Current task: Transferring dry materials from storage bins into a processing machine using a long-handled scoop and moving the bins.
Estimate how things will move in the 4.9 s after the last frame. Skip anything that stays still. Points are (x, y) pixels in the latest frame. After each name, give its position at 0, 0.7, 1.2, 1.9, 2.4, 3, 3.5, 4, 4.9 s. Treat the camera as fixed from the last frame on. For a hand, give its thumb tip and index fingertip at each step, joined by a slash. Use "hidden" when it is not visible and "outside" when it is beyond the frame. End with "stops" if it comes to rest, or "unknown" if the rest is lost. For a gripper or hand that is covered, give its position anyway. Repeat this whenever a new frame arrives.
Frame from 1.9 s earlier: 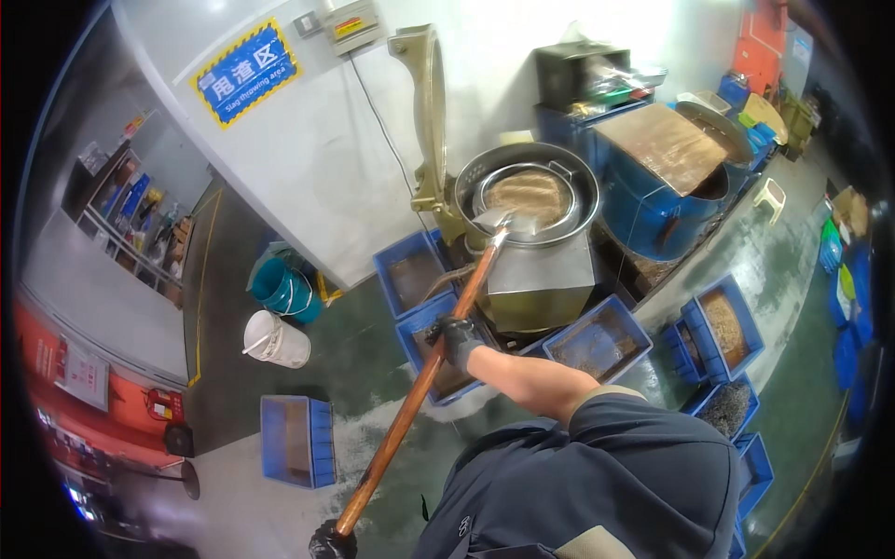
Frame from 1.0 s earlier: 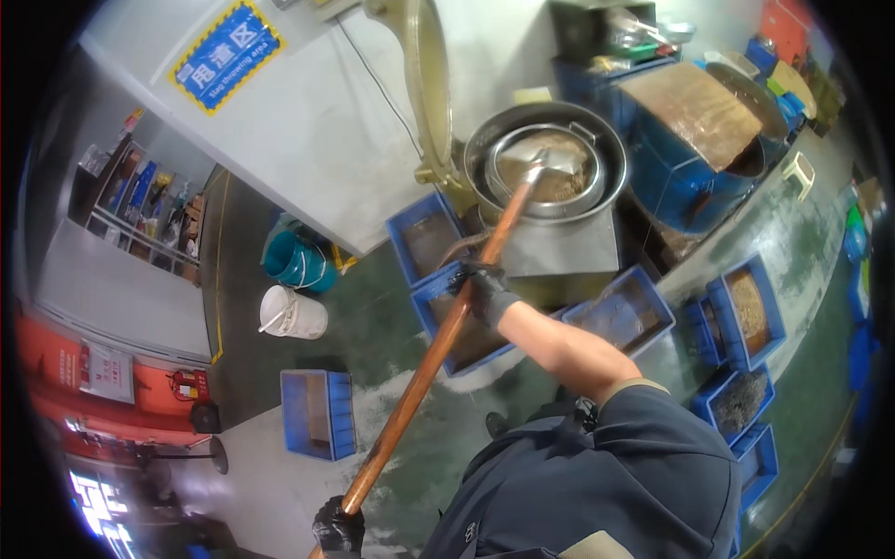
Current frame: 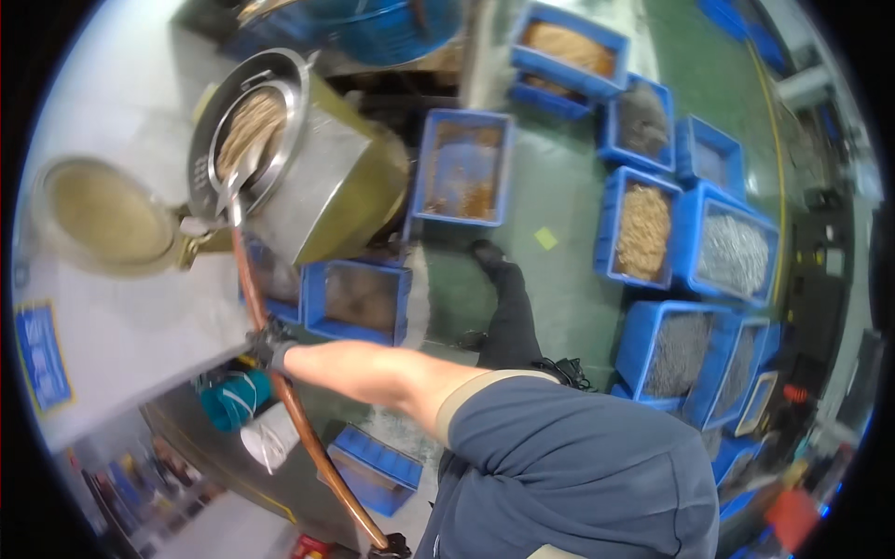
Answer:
long wooden-handled metal scoop: (275, 375) (375, 445) (347, 383) (302, 356) (285, 342) (289, 350) (297, 363) (313, 366) (281, 363)
left hand: (363, 529)/(381, 532) (430, 528)/(420, 528) (465, 519)/(456, 525) (354, 441)/(364, 429) (342, 427)/(349, 419) (346, 424)/(354, 418) (352, 423)/(360, 415) (360, 421)/(367, 411) (338, 471)/(352, 464)
right hand: (244, 334)/(257, 323) (274, 299)/(287, 303) (300, 325)/(314, 330) (618, 336)/(612, 344) (582, 436)/(587, 432) (586, 424)/(589, 420) (616, 378)/(611, 386) (535, 292)/(527, 294) (242, 275)/(249, 292)

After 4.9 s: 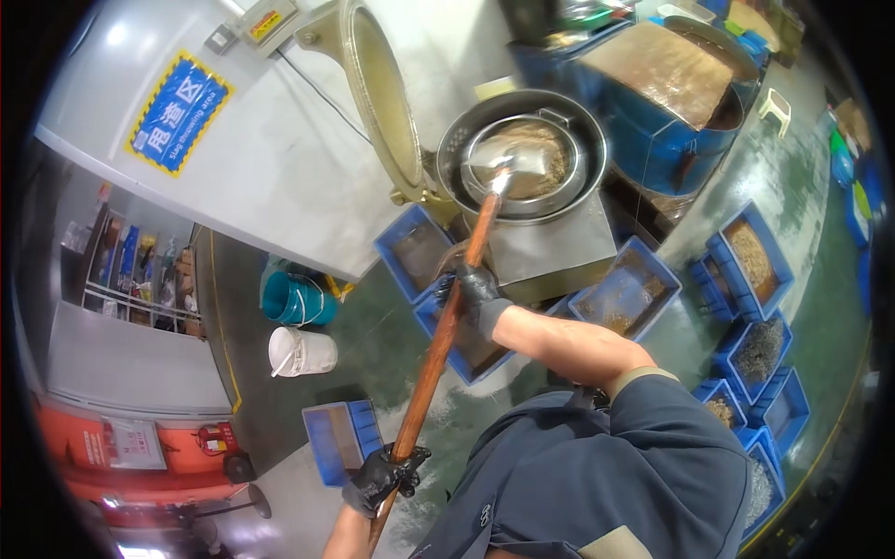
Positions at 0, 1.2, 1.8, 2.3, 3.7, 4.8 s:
long wooden-handled metal scoop: (441, 347) (414, 357) (434, 347) (441, 339) (566, 373) (610, 374)
left hand: (419, 455)/(425, 455) (390, 463)/(393, 463) (404, 474)/(403, 477) (419, 453)/(424, 458) (490, 450)/(482, 447) (579, 398)/(577, 398)
right hand: (455, 255)/(446, 269) (438, 253)/(429, 273) (451, 256)/(446, 280) (461, 245)/(450, 263) (590, 330)/(582, 338) (600, 333)/(598, 335)

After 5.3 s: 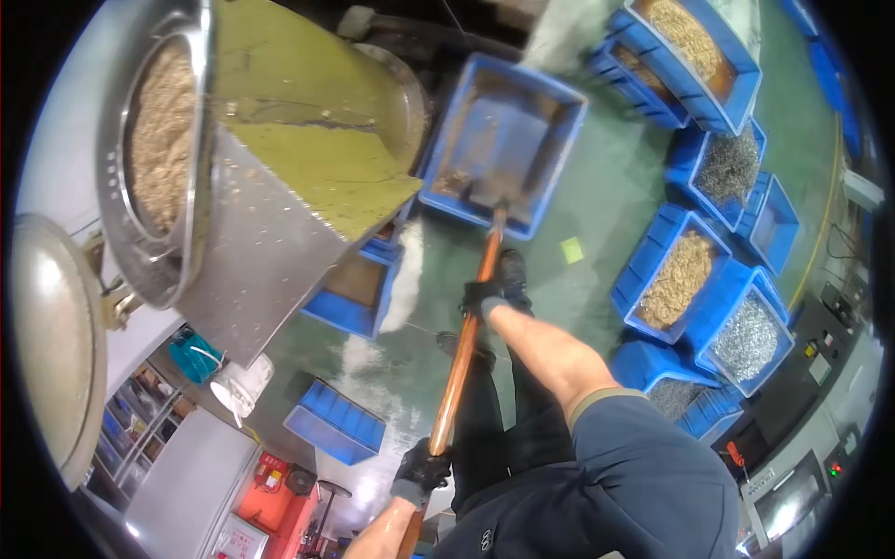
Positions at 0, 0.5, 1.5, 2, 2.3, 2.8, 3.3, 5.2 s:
long wooden-handled metal scoop: (464, 349) (496, 269) (433, 333) (424, 269) (444, 335) (443, 280) (453, 305) (343, 530)
left hand: (456, 446)/(448, 448) (479, 355)/(475, 349) (419, 416)/(408, 414) (428, 361)/(424, 362) (431, 457)/(428, 451) (451, 385)/(449, 377) (450, 402)/(450, 402) (364, 504)/(365, 501)
right hand: (469, 276)/(470, 278) (506, 184)/(507, 188) (448, 237)/(451, 245) (439, 190)/(445, 197) (425, 285)/(434, 287) (448, 200)/(454, 210) (464, 223)/(469, 226) (626, 324)/(629, 315)

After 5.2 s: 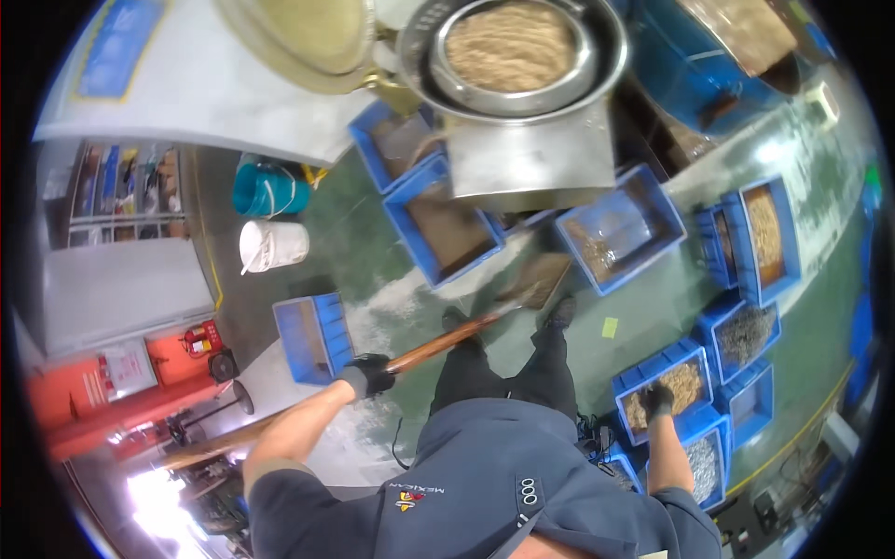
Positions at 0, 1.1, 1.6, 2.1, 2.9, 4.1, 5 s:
long wooden-handled metal scoop: (406, 362) (305, 96) (301, 98) (335, 121) (335, 121) hidden hidden
small hand scraper: (722, 108) (722, 108) (722, 108) (722, 108) (722, 108) (706, 198) (689, 257)
left hand: (396, 374)/(393, 375) (347, 123)/(349, 112) (341, 111)/(341, 114) (424, 269)/(422, 267) (502, 240)/(500, 254) (582, 293)/(585, 291) (577, 306)/(580, 304)
right hand: (646, 391)/(649, 389) (406, 489)/(404, 488) (397, 510)/(391, 506) (540, 482)/(544, 484) (688, 269)/(679, 270) (730, 212)/(721, 209) (694, 266)/(688, 256)

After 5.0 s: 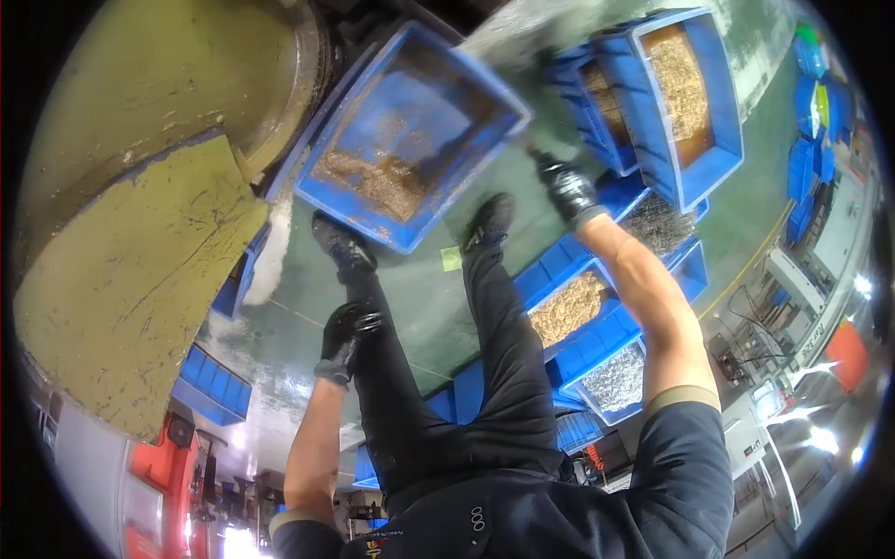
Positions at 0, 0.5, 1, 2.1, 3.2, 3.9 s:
small hand scraper: (531, 151) (510, 169) (464, 210) (389, 240) (402, 237) (432, 197)
left hand: (359, 317)/(363, 307) (341, 321)/(348, 311) (316, 325)/(324, 315) (358, 315)/(364, 298) (332, 328)/(337, 309) (334, 318)/(339, 306)
right hand: (544, 166)/(530, 150) (512, 178)/(507, 168) (483, 215)/(482, 208) (440, 251)/(439, 248) (407, 259)/(413, 251) (454, 200)/(456, 196)

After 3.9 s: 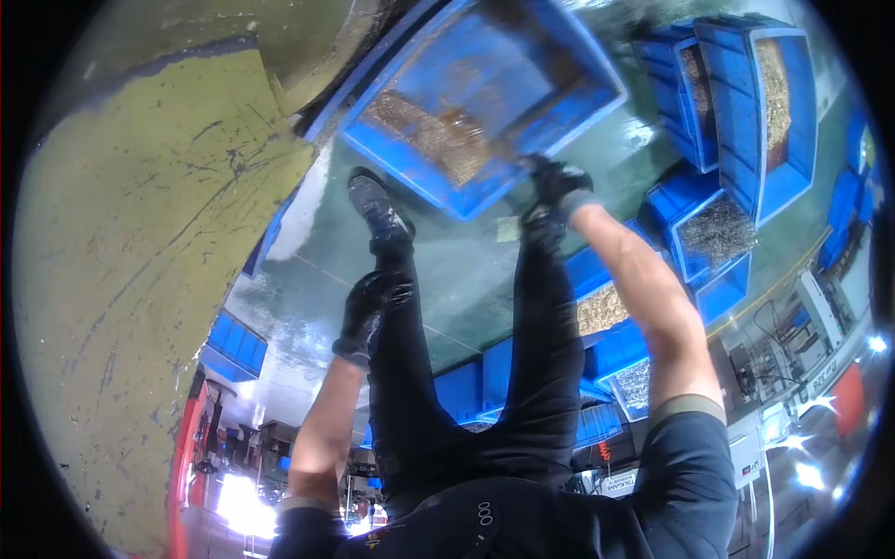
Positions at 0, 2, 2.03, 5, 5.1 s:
small hand scraper: (515, 158) (576, 101) (577, 106) (455, 91) (504, 53)
left hand: (385, 286)/(391, 272) (470, 247)/(478, 238) (475, 245)/(484, 238) (501, 223)/(510, 222) (516, 228)/(525, 227)
right hand: (537, 166)/(538, 161) (592, 116)/(593, 115) (589, 122)/(591, 121) (469, 112)/(471, 101) (493, 91)/(495, 79)

